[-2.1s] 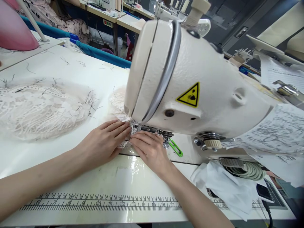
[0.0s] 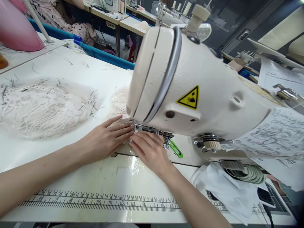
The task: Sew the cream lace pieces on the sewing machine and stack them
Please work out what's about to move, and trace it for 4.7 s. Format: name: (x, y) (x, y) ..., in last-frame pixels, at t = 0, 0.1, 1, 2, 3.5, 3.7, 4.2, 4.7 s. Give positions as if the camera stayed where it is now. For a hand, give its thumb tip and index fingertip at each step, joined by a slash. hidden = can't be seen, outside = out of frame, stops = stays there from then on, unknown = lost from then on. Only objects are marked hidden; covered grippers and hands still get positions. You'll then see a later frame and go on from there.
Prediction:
cream lace piece: (125, 130) (126, 130) (125, 129) (125, 124) (126, 123) (125, 122) (124, 117) (124, 117)
right hand: (135, 139)/(132, 139) (133, 140)/(132, 137) (137, 140)/(131, 141) (140, 139)/(133, 141) (140, 139)/(136, 133) stops

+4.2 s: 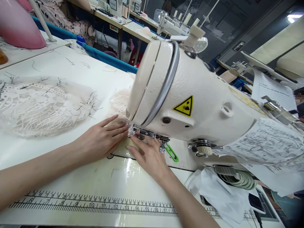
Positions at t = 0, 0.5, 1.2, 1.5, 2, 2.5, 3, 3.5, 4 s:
cream lace piece: (46, 107) (46, 107) (46, 107) (53, 105) (110, 153) (114, 171) (117, 157) (119, 155) (119, 152)
left hand: (122, 139)/(131, 135) (122, 140)/(132, 134) (125, 137)/(130, 129) (83, 106)/(79, 108) (103, 158)/(108, 160) (122, 169)/(127, 160) (129, 149)/(135, 137) (130, 147)/(135, 136) (130, 145)/(135, 135)
right hand: (129, 145)/(131, 136) (130, 146)/(131, 136) (137, 142)/(136, 140) (140, 141)/(139, 140) (142, 138)/(140, 136) (144, 149)/(133, 151) (145, 143)/(134, 140) (145, 143)/(135, 138) (145, 142)/(135, 136)

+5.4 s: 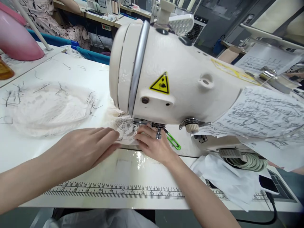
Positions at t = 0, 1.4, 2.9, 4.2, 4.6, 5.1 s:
left hand: (121, 147)/(120, 140) (124, 137)/(135, 131) (121, 135)/(133, 132) (126, 135)/(132, 128) (126, 133)/(132, 127) (123, 132)/(130, 132)
right hand: (141, 137)/(135, 136) (142, 135)/(136, 137) (135, 135)/(130, 138) (142, 132)/(136, 130) (141, 130)/(135, 127) (140, 132)/(134, 131)

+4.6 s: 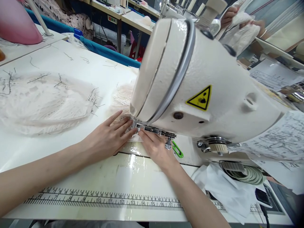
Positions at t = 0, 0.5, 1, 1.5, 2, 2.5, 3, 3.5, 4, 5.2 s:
left hand: (129, 138)/(136, 130) (127, 137)/(134, 136) (125, 141)/(128, 141) (126, 143)/(119, 149) (128, 145)/(124, 150) (123, 147)/(137, 135) (122, 144)/(136, 133) (127, 143)/(136, 131) (129, 146)/(136, 131) (127, 136)/(131, 136)
right hand: (145, 135)/(139, 131) (144, 137)/(138, 135) (138, 145)/(136, 148) (133, 151)/(133, 151) (133, 150)/(128, 153) (132, 149)/(128, 153) (132, 149)/(128, 153) (138, 147)/(131, 148) (146, 141)/(138, 144) (140, 139)/(132, 141)

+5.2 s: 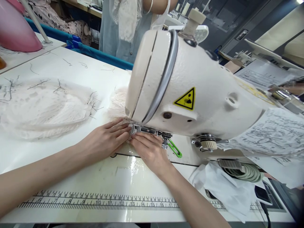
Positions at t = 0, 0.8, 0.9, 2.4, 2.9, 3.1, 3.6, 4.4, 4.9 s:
cream lace piece: (123, 127) (123, 121) (123, 121) (123, 119) (122, 120) (122, 120) (122, 120) (124, 118) (124, 115)
left hand: (125, 138)/(129, 137) (121, 137)/(133, 133) (121, 136)/(133, 133) (120, 138)/(135, 132) (120, 138)/(135, 132) (121, 138)/(135, 132) (121, 137)/(134, 129) stops
right hand: (138, 140)/(131, 142) (138, 137)/(131, 135) (138, 136)/(132, 134) (140, 139)/(137, 134) (139, 140)/(137, 132) stops

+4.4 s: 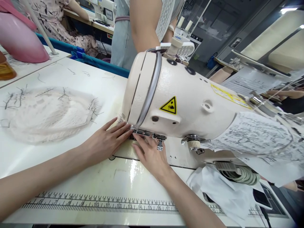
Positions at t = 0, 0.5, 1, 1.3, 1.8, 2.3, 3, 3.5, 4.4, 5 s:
cream lace piece: (123, 122) (122, 119) (122, 117) (124, 112) (124, 116) (124, 116) hidden hidden hidden hidden
cream lace piece: (52, 115) (52, 115) (52, 115) (52, 115) (55, 113) outside (111, 166) (113, 168) (116, 169) (118, 163)
left hand: (121, 140)/(132, 133) (120, 139)/(131, 133) (121, 139)/(131, 130) (118, 130)/(121, 129) (65, 112)/(70, 117) outside (116, 139)/(115, 141) (124, 143)/(127, 142) (126, 136)/(125, 135) (126, 148)/(135, 139)
right hand: (135, 144)/(134, 134) (133, 144)/(133, 135) (135, 143)/(134, 136) (139, 141)/(139, 143) (140, 141)/(139, 141) (141, 141)/(140, 141) (148, 139)/(142, 137) (130, 150)/(129, 142) (133, 148)/(132, 145) (135, 145)/(136, 135)

